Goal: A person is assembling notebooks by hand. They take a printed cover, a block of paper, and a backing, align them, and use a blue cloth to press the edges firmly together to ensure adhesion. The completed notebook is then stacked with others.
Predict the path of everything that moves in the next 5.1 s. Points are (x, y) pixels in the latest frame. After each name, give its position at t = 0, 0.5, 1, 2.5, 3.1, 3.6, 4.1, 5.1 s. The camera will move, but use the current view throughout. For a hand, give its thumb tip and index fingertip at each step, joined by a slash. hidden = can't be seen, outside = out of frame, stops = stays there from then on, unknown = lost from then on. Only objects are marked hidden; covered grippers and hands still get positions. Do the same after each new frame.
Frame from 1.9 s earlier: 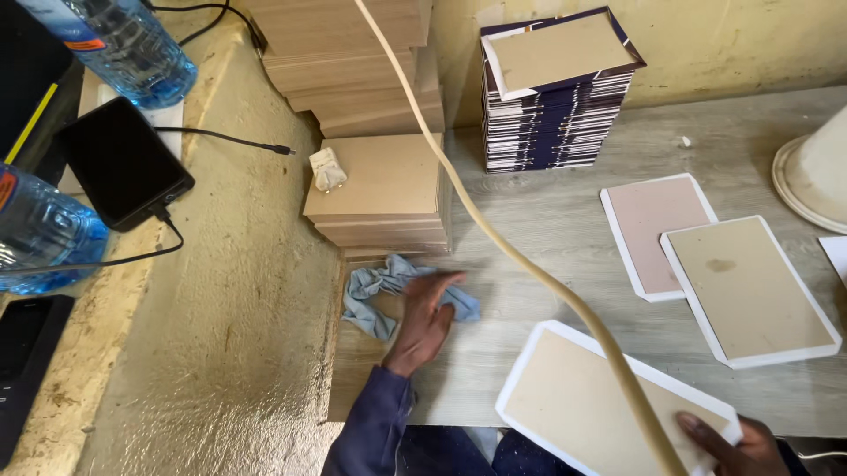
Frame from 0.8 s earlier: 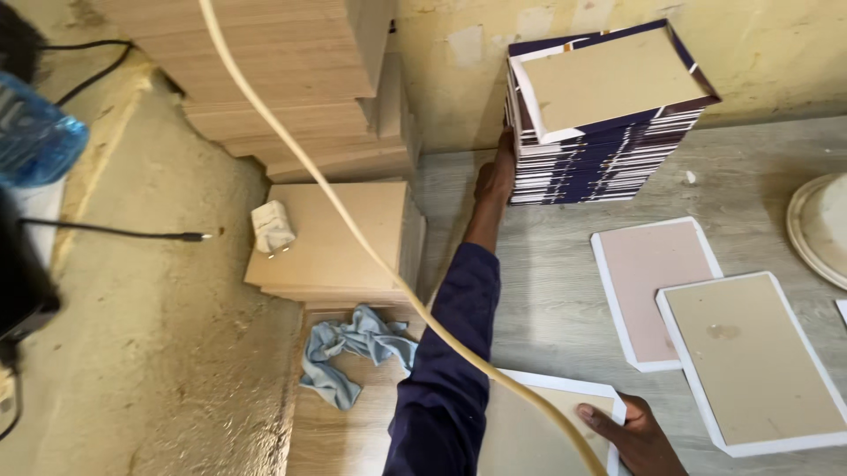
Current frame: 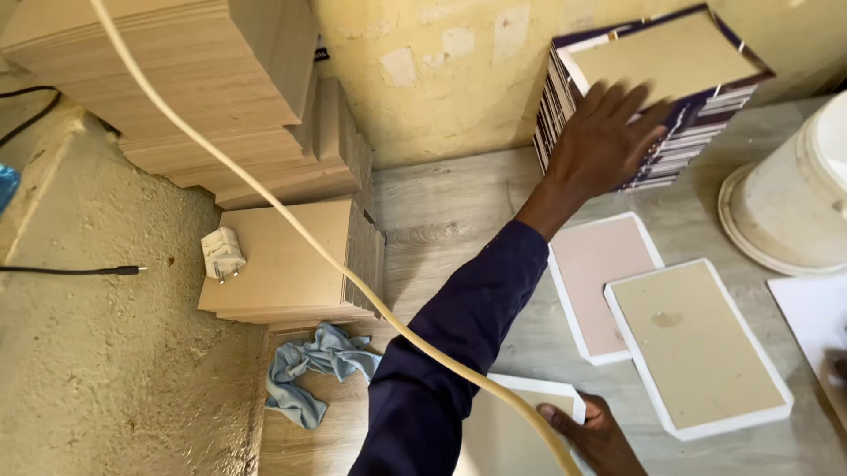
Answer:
cover board with white and navy edges: (519, 430) (506, 466) (515, 438) (474, 447) (479, 453) (483, 446) (484, 444) (477, 456)
light blue cloth: (322, 362) (322, 362) (318, 368) (321, 366) (326, 362) (381, 360) (411, 352) (394, 329)
stack of navy and white printed covers: (642, 106) (633, 123) stops
left hand: (666, 136)/(676, 94) (464, 467)/(494, 391) (408, 383)/(412, 375) (458, 422)/(453, 396) (454, 426)/(458, 398) (455, 430)/(455, 393) (457, 429)/(458, 396) outside
right hand: (542, 410)/(536, 411) (565, 432)/(566, 415) (558, 411)/(555, 384) (460, 428)/(480, 388) (398, 382)/(412, 384) (495, 409)/(506, 403) (522, 395)/(529, 393) (501, 379)/(509, 375)

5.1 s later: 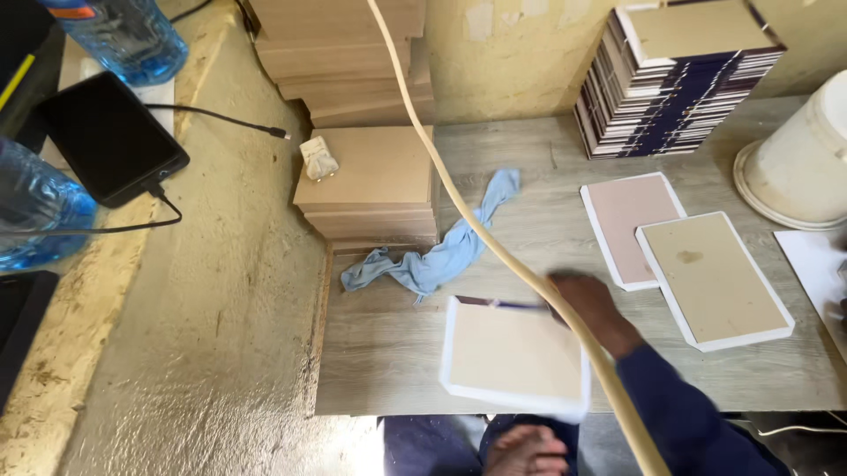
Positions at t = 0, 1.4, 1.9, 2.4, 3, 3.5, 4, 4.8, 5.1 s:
cover board with white and navy edges: (516, 356) (502, 337) (508, 341) (507, 338) (503, 339) (521, 400) (527, 386) (527, 390) (525, 383)
light blue cloth: (443, 254) (443, 254) (443, 254) (479, 258) (434, 250) (463, 242) stops
left hand: (547, 431)/(556, 429) (480, 325)/(478, 299) (478, 331)/(480, 297) (483, 333)/(482, 297) (487, 345)/(483, 326) (521, 443)/(512, 420) (471, 342)/(464, 359) (481, 340)/(480, 334) (470, 332)/(466, 313)
right hand: (542, 289)/(548, 288) (494, 326)/(491, 315) (495, 296)/(499, 302) (518, 308)/(522, 308) (450, 291)/(449, 294) (543, 338)/(539, 347) (572, 330)/(576, 344) (568, 324)/(571, 322) (572, 324)/(570, 321)

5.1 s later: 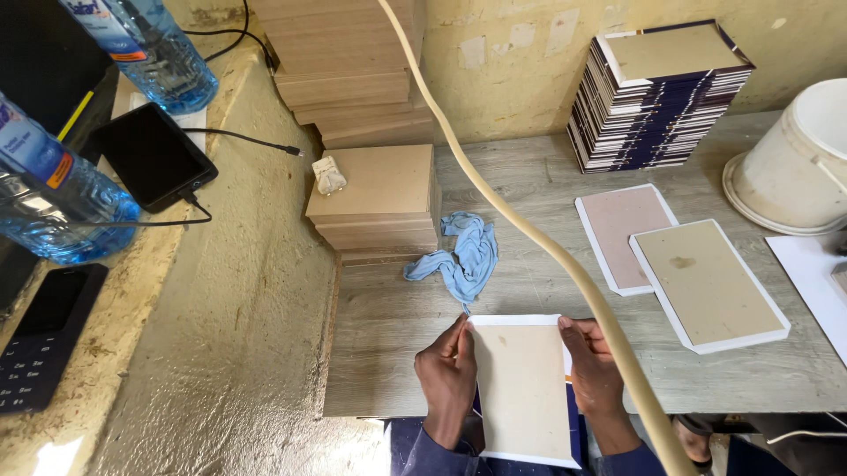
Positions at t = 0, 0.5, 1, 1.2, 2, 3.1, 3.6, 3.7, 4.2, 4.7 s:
cover board with white and navy edges: (523, 389) (530, 390) (520, 401) (513, 386) (509, 382) (499, 389) stops
light blue cloth: (463, 257) (463, 257) (463, 257) (463, 257) (463, 257) (483, 284) (485, 288) (496, 292) (516, 297) (523, 298)
left hand: (469, 339)/(465, 321) (478, 345)/(473, 360) (474, 346)/(479, 340) (464, 326)/(471, 327) (463, 339)/(469, 320) (486, 366)/(476, 336) (485, 365)/(482, 339) (479, 360)/(481, 332) (474, 356)/(476, 326) (472, 353)/(477, 325)
right hand: (567, 332)/(566, 330) (577, 336)/(581, 329) (558, 341)/(551, 341) (539, 323)/(535, 317) (506, 345)/(519, 323) (505, 328)/(512, 334) (498, 332)/(499, 336) (510, 335)/(507, 340) (533, 353)/(535, 352) (552, 357)/(545, 354)

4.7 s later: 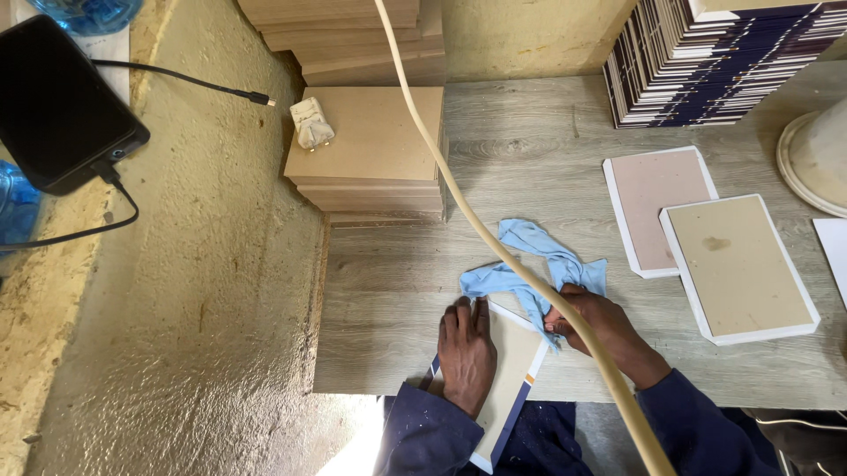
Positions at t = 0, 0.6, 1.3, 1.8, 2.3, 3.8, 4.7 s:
cover board with white and navy edges: (499, 378) (497, 378) (495, 384) (490, 404) (467, 331) (505, 377) (511, 392)
light blue cloth: (533, 274) (541, 278) (462, 253) (491, 214) stops
left hand: (474, 333)/(481, 303) (476, 330)/(479, 308) (485, 345)/(486, 324) (515, 441)/(525, 441) (469, 376)/(463, 399) (475, 371)/(480, 368) (455, 351)/(457, 341)
right hand: (558, 337)/(551, 335) (563, 344)/(555, 347) (472, 293)/(466, 292) (504, 358)/(525, 361) (585, 353)/(548, 342) (557, 338)/(560, 356) (560, 340)/(556, 334)

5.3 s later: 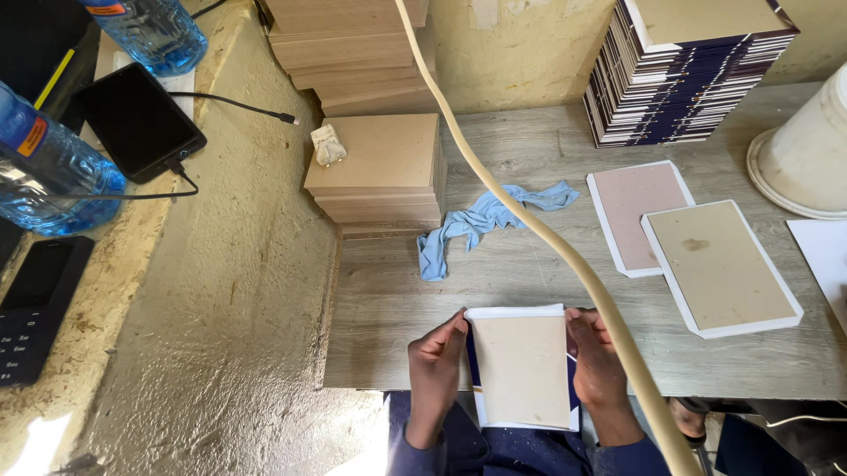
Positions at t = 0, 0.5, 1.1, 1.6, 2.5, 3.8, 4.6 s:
cover board with white and navy edges: (521, 368) (517, 385) (500, 337) (496, 329) (498, 329) (551, 332) outside
light blue cloth: (484, 217) (484, 217) (484, 217) (479, 213) (478, 254) (450, 245) (450, 245)
left hand: (466, 334)/(466, 317) (469, 332)/(469, 355) (469, 287)/(473, 283) (491, 306)/(485, 276) (488, 307)/(484, 284) (515, 393)/(529, 418) (642, 163)/(637, 136)
right hand: (572, 324)/(568, 329) (569, 335)/(574, 333) (506, 308)/(517, 287) (501, 229)/(500, 221) (516, 284)/(518, 295) (613, 401)/(590, 358) (820, 47)/(787, 20)

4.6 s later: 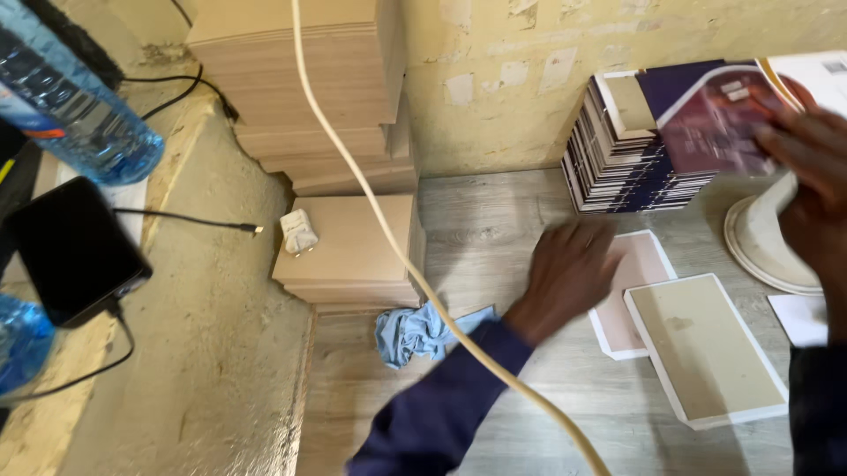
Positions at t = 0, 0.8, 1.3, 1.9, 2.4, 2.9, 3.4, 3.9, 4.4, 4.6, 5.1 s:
cover board with white and navy edges: (748, 116) (686, 94) (680, 92) (668, 99) (679, 102) (679, 102) (679, 102) (679, 102) (679, 102) hidden hidden
white plug adapter: (299, 233) (299, 233) (299, 233) (299, 233) (299, 233) (299, 233) (324, 264) (337, 262) (347, 262) stops
bunch of brown cardboard boards: (347, 239) (347, 239) (347, 239) (347, 239) (347, 239) (354, 242) (383, 258) (450, 262) (768, 18) (689, 82) (689, 74)
left hand: (620, 260)/(613, 233) (679, 192)/(655, 129) (672, 192)/(657, 124) (638, 237)/(630, 256) (398, 308)/(404, 299) (300, 253)/(304, 262) (359, 313)/(358, 325) (358, 268)/(342, 242) (355, 273)/(347, 256) (352, 274)/(347, 259) (354, 270)/(352, 253)
right hand: (789, 167)/(756, 141) (714, 146)/(678, 115) (716, 145)/(672, 107) (669, 139)/(665, 128) (492, 198)/(478, 192) (412, 256)/(431, 244) (445, 243)/(444, 242) (505, 265)/(507, 262) (793, 57)/(803, 81) (771, 66)/(746, 101) (746, 66)/(738, 108)

